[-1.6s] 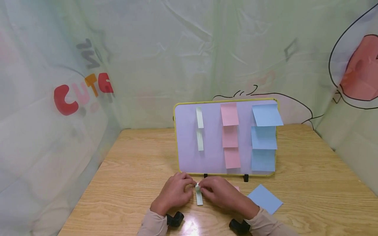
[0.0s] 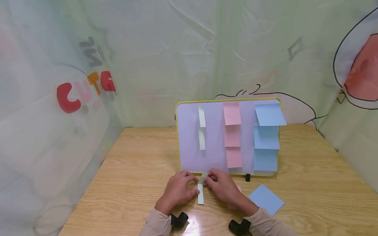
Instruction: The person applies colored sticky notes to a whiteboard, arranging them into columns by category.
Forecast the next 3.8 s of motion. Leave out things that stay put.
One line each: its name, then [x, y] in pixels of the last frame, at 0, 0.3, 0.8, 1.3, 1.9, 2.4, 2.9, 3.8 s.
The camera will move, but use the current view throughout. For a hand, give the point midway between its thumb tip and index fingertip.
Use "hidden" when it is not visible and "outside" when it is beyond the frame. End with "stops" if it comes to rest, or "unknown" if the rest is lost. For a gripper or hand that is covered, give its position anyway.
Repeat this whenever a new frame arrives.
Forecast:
narrow pale green sticky note: [203, 178] [203, 177] [206, 173] [207, 162] [204, 157] [204, 158] stops
left hand: [207, 186] [207, 187] [208, 186] [206, 179] [205, 157] [208, 155] [210, 156] [207, 155]
right hand: [214, 179] [214, 178] [218, 172] [217, 164] [213, 159] stops

